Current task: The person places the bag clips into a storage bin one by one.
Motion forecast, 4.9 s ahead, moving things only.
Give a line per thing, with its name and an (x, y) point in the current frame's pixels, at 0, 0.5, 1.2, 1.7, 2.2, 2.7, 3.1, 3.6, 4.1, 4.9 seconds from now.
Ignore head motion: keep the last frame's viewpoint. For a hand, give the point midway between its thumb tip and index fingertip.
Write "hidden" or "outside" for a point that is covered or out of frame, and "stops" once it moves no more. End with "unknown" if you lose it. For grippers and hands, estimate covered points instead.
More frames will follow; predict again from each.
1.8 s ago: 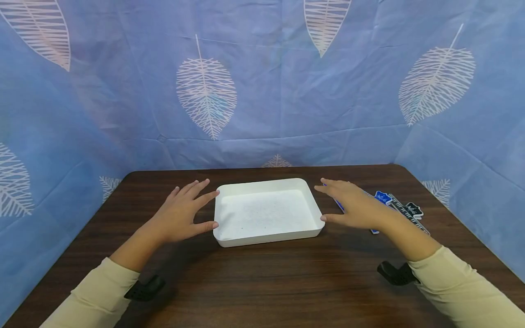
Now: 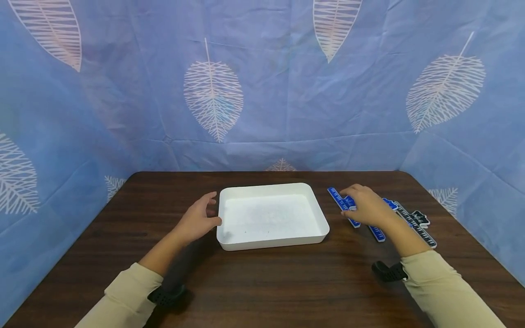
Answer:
blue piano-pattern bag clip: (345, 206) (345, 206) (344, 206) (343, 207) (340, 205) (335, 201) (328, 201) (321, 200) (309, 196) (296, 197)
right hand: (348, 203) (345, 204) (348, 201) (347, 204) (344, 203) (338, 199) (331, 199) (322, 198) (311, 195) (298, 197)

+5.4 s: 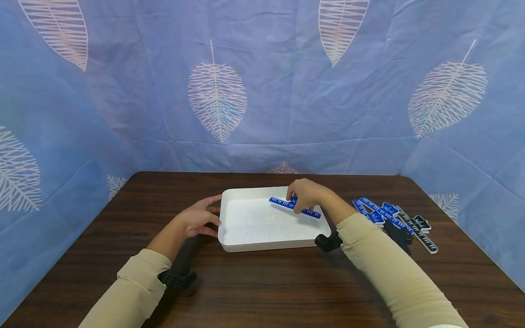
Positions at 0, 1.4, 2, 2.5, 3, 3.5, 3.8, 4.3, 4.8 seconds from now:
right hand: (297, 208) (292, 207) (292, 201) (297, 202) (303, 206) (313, 208) (321, 209) (338, 212) (354, 215)

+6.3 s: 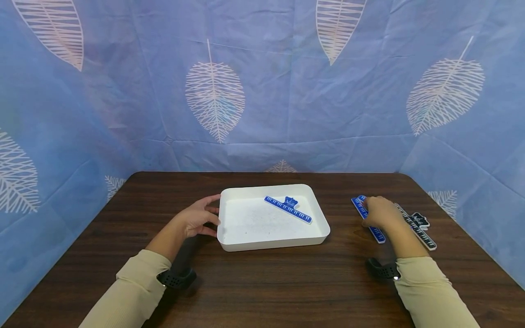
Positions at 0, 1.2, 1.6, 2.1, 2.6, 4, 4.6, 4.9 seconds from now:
blue piano-pattern bag clip: (367, 220) (358, 218) (354, 214) (348, 209) (339, 204) (303, 208) (292, 210) (285, 210)
right hand: (369, 215) (359, 213) (355, 211) (349, 207) (340, 203) (304, 209) (292, 212) (286, 213)

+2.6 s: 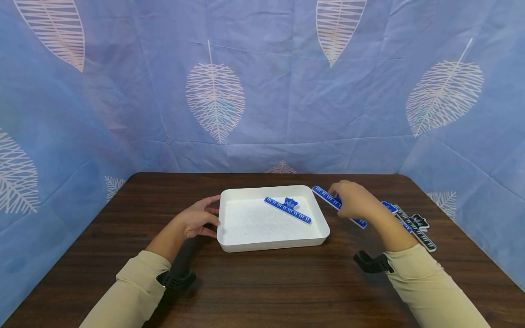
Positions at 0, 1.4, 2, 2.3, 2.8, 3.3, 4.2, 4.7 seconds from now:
blue piano-pattern bag clip: (339, 205) (303, 209) (291, 211) (285, 211) (277, 211) (276, 215) stops
right hand: (340, 204) (304, 210) (292, 213) (285, 213) (280, 214) (281, 213) (284, 213) (291, 212)

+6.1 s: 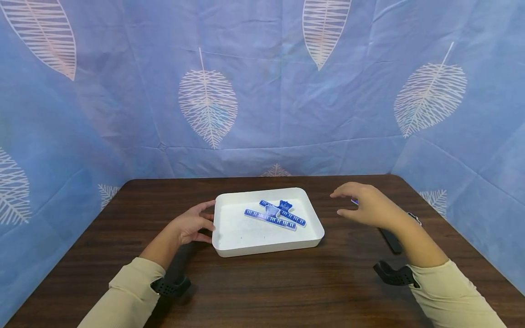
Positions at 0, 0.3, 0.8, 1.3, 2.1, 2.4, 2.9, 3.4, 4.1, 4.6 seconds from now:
plain black bag clip: (390, 239) (390, 239) (390, 239) (390, 239) (390, 235) (389, 235) (387, 235) (387, 235) (381, 234) (371, 232)
right hand: (341, 206) (355, 204) (376, 210) (386, 218) (389, 228) (388, 229) (387, 229) (385, 232) (377, 231) (368, 227)

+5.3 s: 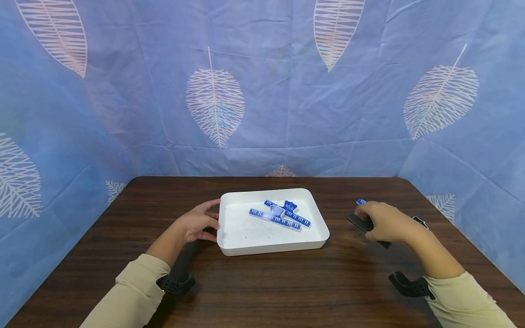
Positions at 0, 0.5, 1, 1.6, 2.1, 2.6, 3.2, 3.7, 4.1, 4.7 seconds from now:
plain black bag clip: (368, 229) (355, 224) (344, 221) (331, 219) (322, 217) (309, 214) (294, 216) (280, 218) (274, 221) (267, 232)
right hand: (366, 225) (353, 222) (342, 219) (329, 219) (320, 217) (306, 213) (292, 219) (280, 222) (273, 223) (273, 222)

